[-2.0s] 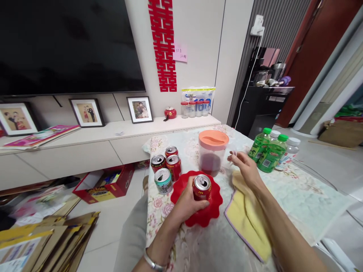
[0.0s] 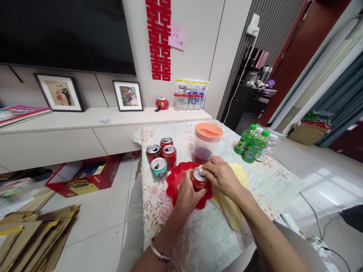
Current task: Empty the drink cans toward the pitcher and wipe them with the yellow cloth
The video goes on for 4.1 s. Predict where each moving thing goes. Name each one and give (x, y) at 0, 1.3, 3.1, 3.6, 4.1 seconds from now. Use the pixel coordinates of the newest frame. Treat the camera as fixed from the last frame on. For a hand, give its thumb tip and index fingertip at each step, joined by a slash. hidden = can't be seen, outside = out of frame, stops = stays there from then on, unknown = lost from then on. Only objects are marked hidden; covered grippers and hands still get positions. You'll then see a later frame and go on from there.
yellow cloth: (231, 202) (221, 191) (230, 192) (217, 192) (228, 188)
left hand: (203, 189)/(195, 172) (203, 192)/(196, 174) (200, 191)/(193, 173) (207, 187)/(196, 170) (208, 177)/(193, 162)
right hand: (203, 170)/(201, 172) (218, 163)/(217, 168) (203, 178)/(201, 179) (210, 166)/(208, 168) (200, 173)/(197, 174)

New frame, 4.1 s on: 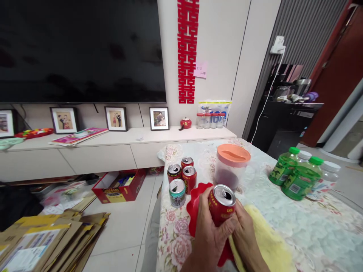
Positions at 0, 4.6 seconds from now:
left hand: (234, 214)/(214, 189) (224, 212)/(210, 191)
right hand: (224, 204)/(220, 206) (236, 207)/(230, 191)

